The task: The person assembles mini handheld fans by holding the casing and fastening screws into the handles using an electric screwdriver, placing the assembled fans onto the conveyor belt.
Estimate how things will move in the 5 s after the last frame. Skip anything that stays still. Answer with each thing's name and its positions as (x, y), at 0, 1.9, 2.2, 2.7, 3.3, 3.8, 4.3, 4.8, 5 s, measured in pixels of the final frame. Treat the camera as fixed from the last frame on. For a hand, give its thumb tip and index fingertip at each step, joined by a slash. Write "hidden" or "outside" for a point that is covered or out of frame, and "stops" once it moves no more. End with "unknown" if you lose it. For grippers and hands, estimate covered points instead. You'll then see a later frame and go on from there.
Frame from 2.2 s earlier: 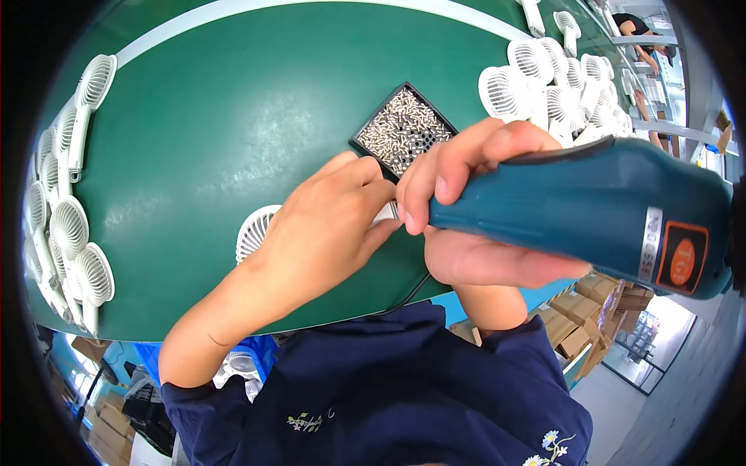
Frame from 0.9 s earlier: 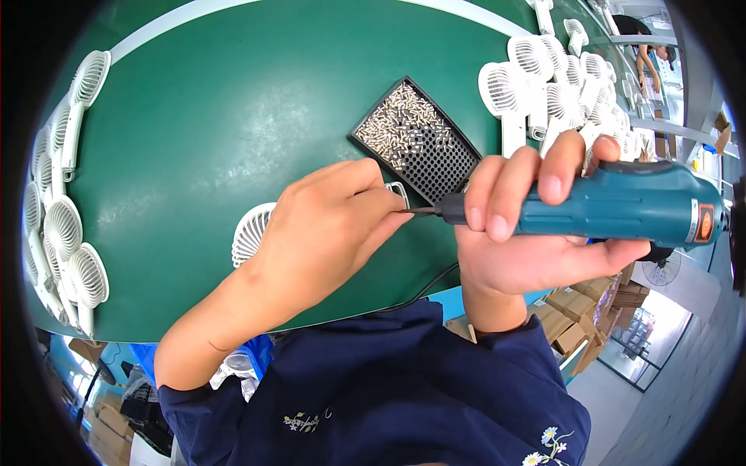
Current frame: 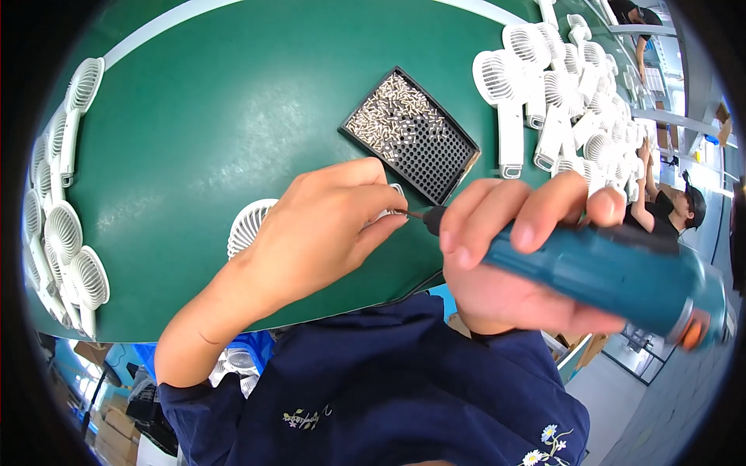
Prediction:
teal electric screwdriver: (589, 274) (580, 227) (571, 225) (592, 219) (586, 216) (583, 232) (576, 238) (582, 271) (576, 277)
white handheld fan: (277, 224) (232, 138) outside outside stops
white handheld fan: (78, 107) (78, 107) (78, 107) (137, 124) (280, 231) (272, 229) (272, 229) (289, 235) (301, 236)
left hand: (390, 223)/(398, 205) (271, 148)/(308, 110) outside (161, 139)/(156, 115) (375, 245)/(381, 228) (365, 243)/(371, 235) (365, 245)/(371, 236) (334, 286)/(352, 233) (334, 261)/(332, 230)
right hand: (617, 342)/(619, 196) (607, 259)/(589, 187) (592, 247)/(570, 180) (613, 258)/(597, 167) (619, 266)/(581, 154) (616, 278)/(586, 159) (616, 286)/(588, 167) (608, 323)/(598, 215) (602, 333)/(577, 225)

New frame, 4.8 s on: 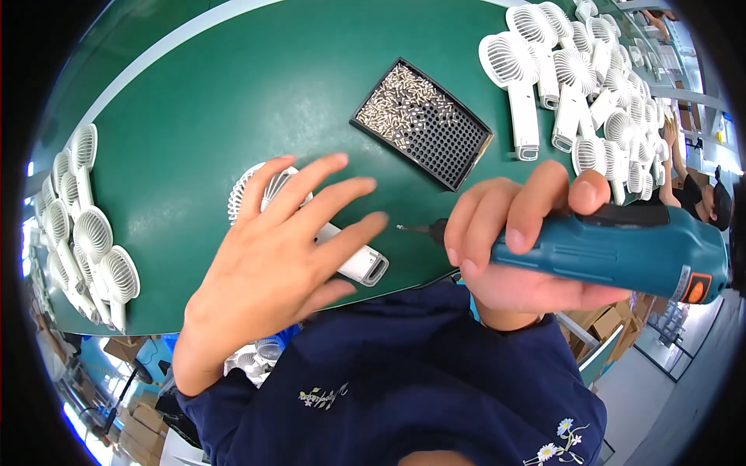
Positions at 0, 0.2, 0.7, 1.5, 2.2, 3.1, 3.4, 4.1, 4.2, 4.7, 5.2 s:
teal electric screwdriver: (594, 248) (587, 255) (568, 219) (602, 117) (592, 125) (578, 208) (570, 207) (625, 236) (614, 224) (578, 186) (569, 200)
white handheld fan: (305, 224) (319, 225) (329, 220) (319, 204) (311, 210) (306, 206) (308, 208) (288, 209) (272, 131) outside outside
white handheld fan: (119, 283) (119, 283) (119, 283) (119, 283) (119, 283) (119, 283) (119, 283) (119, 283) (119, 283) (119, 283) (192, 235)
white handheld fan: (93, 243) (93, 243) (93, 243) (93, 243) (93, 243) (93, 243) (93, 243) (93, 243) (93, 243) (93, 243) (135, 227)
left hand: (352, 273)/(367, 221) (354, 250)/(350, 219) (361, 240)/(356, 206) (377, 200)/(371, 169) (385, 188)/(394, 148) (385, 198)/(388, 183) (384, 193)/(391, 176) (317, 223)/(326, 169) (302, 132)/(312, 91) (129, 238)/(90, 209) (188, 256)/(165, 240)
right hand: (628, 309)/(603, 184) (620, 319)/(580, 194) (615, 301)/(551, 116) (655, 196)/(590, 47) (654, 194)/(586, 52) (630, 296)/(583, 117) (617, 306)/(567, 113) (662, 290)/(651, 165) (644, 266)/(619, 163) (608, 214)/(560, 135) (600, 238)/(544, 150)

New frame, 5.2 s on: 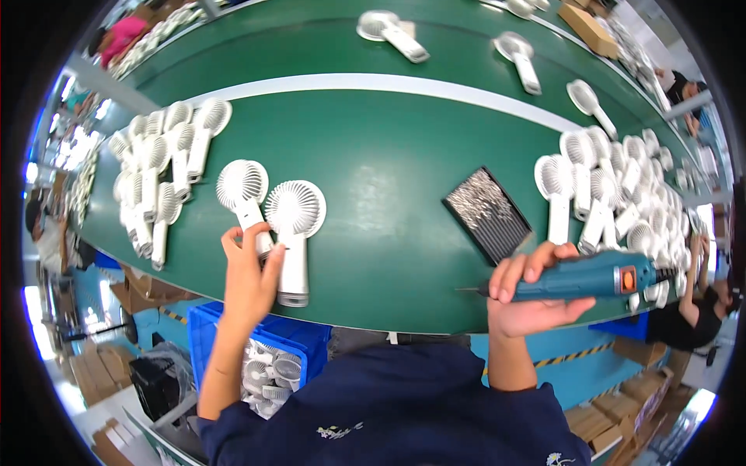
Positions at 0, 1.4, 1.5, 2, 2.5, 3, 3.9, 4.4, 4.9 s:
teal electric screwdriver: (577, 278) (601, 233) (599, 222) (594, 241) (590, 247) (575, 250) (604, 214) (597, 243) (581, 269)
white handheld fan: (294, 233) (405, 245) (406, 243) (410, 253) (414, 252) (413, 254) (416, 254) (414, 249) (410, 253)
white handheld fan: (246, 202) (300, 224) stops
left hand: (278, 247)/(264, 225) (446, 267)/(463, 247) (448, 265)/(464, 246) (464, 264)/(474, 250) (463, 268)/(468, 258) (457, 271)/(462, 253) (460, 271)/(465, 251) (469, 255)/(474, 234) (462, 277)/(461, 266)
right hand: (598, 309)/(564, 242) (620, 282)/(598, 182) (619, 276)/(595, 178) (645, 263)/(603, 179) (634, 272)/(599, 195) (603, 308)/(558, 204) (626, 261)/(593, 165) (644, 284)/(609, 181) (611, 322)/(564, 224)

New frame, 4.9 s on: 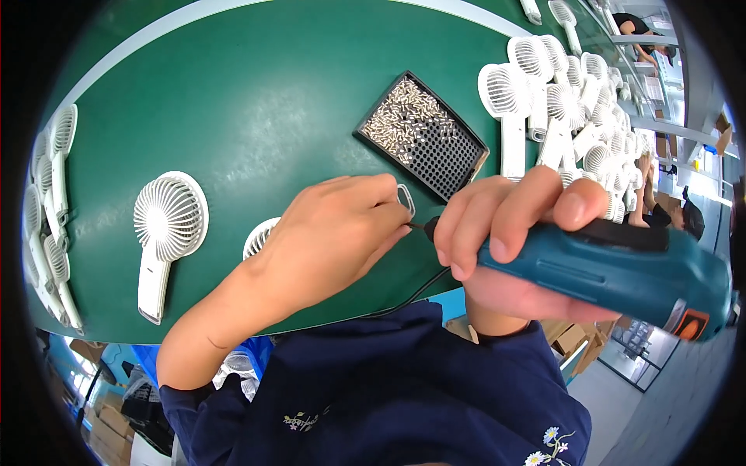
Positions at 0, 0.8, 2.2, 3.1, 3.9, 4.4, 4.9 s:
teal electric screwdriver: (594, 268) (574, 280) (568, 242) (603, 193) (584, 253) (571, 247) (565, 281)
white handheld fan: (315, 227) (316, 227) outside hidden hidden hidden hidden
white handheld fan: (166, 236) (166, 236) (166, 236) (284, 230) (280, 234) (276, 235) (274, 233)
left hand: (394, 237)/(391, 224) (389, 235)/(395, 221) (136, 250)/(157, 191) (384, 207)/(389, 168) (371, 238)/(373, 214) (372, 237)/(361, 216) (375, 237)/(362, 216)
right hand: (620, 330)/(583, 204) (587, 312)/(540, 232) (587, 267)/(558, 203) (621, 249)/(620, 139) (609, 318)/(588, 175) (593, 318)/(520, 154) (584, 325)/(474, 206)

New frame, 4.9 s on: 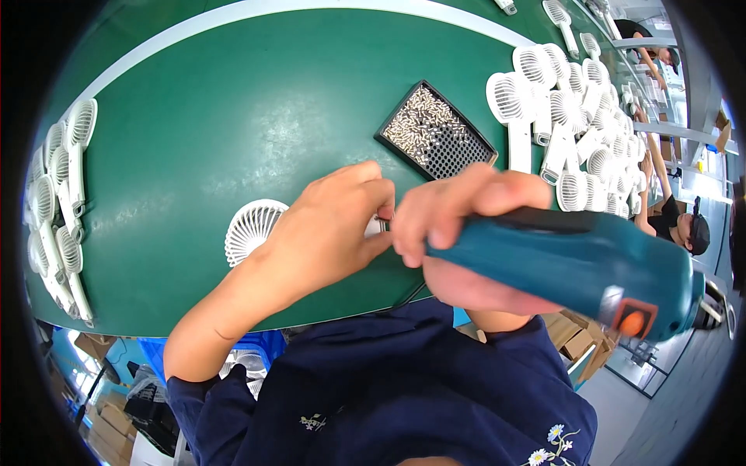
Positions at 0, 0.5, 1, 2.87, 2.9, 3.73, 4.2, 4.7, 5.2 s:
teal electric screwdriver: (565, 262) (601, 153) (597, 220) (568, 196) (568, 196) (582, 308) (559, 317) (525, 364) (591, 288)
left hand: (390, 236)/(378, 216) (381, 225)/(369, 213) (394, 224)/(393, 195) (405, 235)/(394, 220) (406, 236)/(396, 221) (393, 257)/(387, 234) (385, 256)/(380, 239) (384, 251)/(378, 239) (365, 242)/(379, 208)
right hand: (585, 305)/(483, 198) (623, 203)/(589, 102) (631, 279)/(608, 148) (619, 210)/(594, 157) (617, 208)/(589, 154) (594, 352)/(577, 250) (555, 377)/(516, 261) (525, 377)/(464, 291) (621, 333)/(618, 243)

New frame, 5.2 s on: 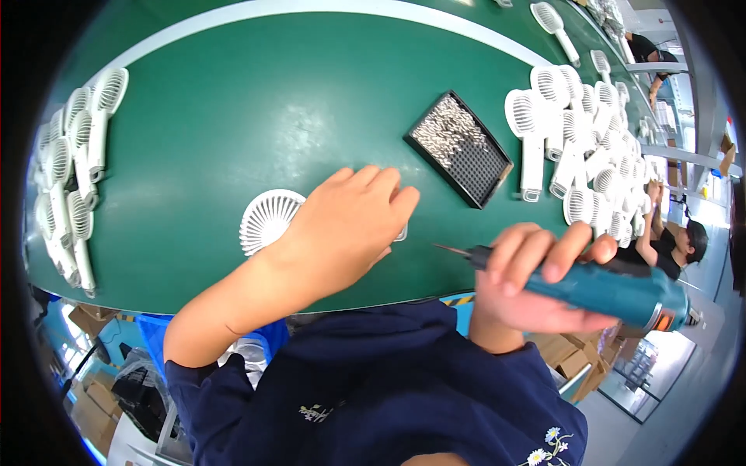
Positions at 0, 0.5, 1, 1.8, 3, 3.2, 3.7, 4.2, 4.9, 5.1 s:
teal electric screwdriver: (589, 287) (567, 253) (536, 238) (582, 246) (607, 206) (597, 207) (595, 219) (586, 217) (592, 225) (592, 210)
white handheld fan: (312, 225) outside outside outside hidden hidden hidden hidden hidden hidden
white handheld fan: (104, 107) (104, 107) (119, 106) (324, 171) (361, 202) (358, 202) (358, 203) (350, 208) stops
white handheld fan: (80, 140) (80, 140) (93, 140) (223, 171) (223, 188) stops
left hand: (380, 241)/(396, 208) (377, 9)/outside (139, 123)/(114, 137) (303, 236)/(344, 175) (437, 219)/(450, 195) (434, 219)/(440, 205) (428, 221)/(426, 208) (420, 212)/(414, 202) (421, 217)/(416, 198) (428, 224)/(426, 199)
right hand: (617, 332)/(613, 244) (584, 272)/(556, 214) (560, 257)/(517, 205) (596, 273)/(564, 208) (648, 248)/(622, 151) (640, 246)/(610, 149) (622, 276)/(592, 156) (603, 288)/(552, 150) (619, 285)/(570, 152) (620, 265)/(589, 147)

